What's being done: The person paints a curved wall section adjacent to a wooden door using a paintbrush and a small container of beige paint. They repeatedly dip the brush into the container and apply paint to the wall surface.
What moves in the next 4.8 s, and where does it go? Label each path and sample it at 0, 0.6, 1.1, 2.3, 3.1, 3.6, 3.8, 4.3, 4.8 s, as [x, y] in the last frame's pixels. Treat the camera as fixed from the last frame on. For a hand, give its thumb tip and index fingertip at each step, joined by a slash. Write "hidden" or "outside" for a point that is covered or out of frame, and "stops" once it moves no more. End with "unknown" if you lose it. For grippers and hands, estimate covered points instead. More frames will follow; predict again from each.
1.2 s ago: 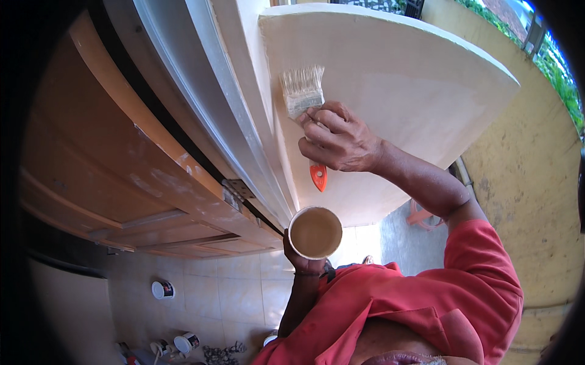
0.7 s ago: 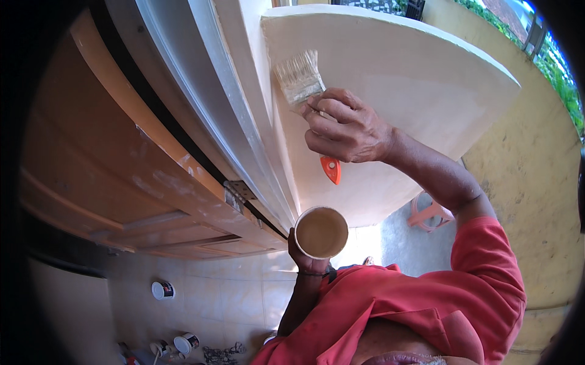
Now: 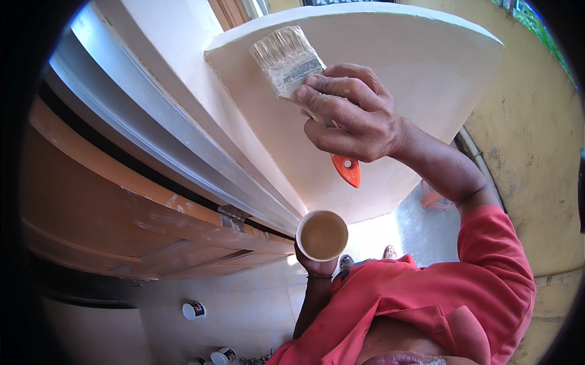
paintbrush with orange-tipped handle: [311, 102] [429, 63] [344, 63] [394, 93] [376, 233] [346, 189] [324, 121] [329, 186] [300, 99]
small white container of beige paint: [322, 235] [322, 237] [325, 234] [312, 265] [318, 285] [301, 291] [289, 287] [280, 282] [286, 277]
left hand: [294, 238]/[311, 218] [294, 240]/[311, 220] [298, 235]/[314, 216] [292, 263]/[303, 245] [306, 278]/[315, 260] [288, 284]/[300, 266] [274, 281]/[290, 265] [267, 272]/[278, 257] [272, 266]/[284, 252]
right hand: [312, 131]/[318, 130] [400, 66]/[417, 62] [356, 87]/[355, 82] [368, 106]/[374, 94] [387, 234]/[372, 238] [354, 194]/[346, 205] [331, 134]/[323, 150] [330, 189]/[325, 203] [302, 115]/[302, 122]

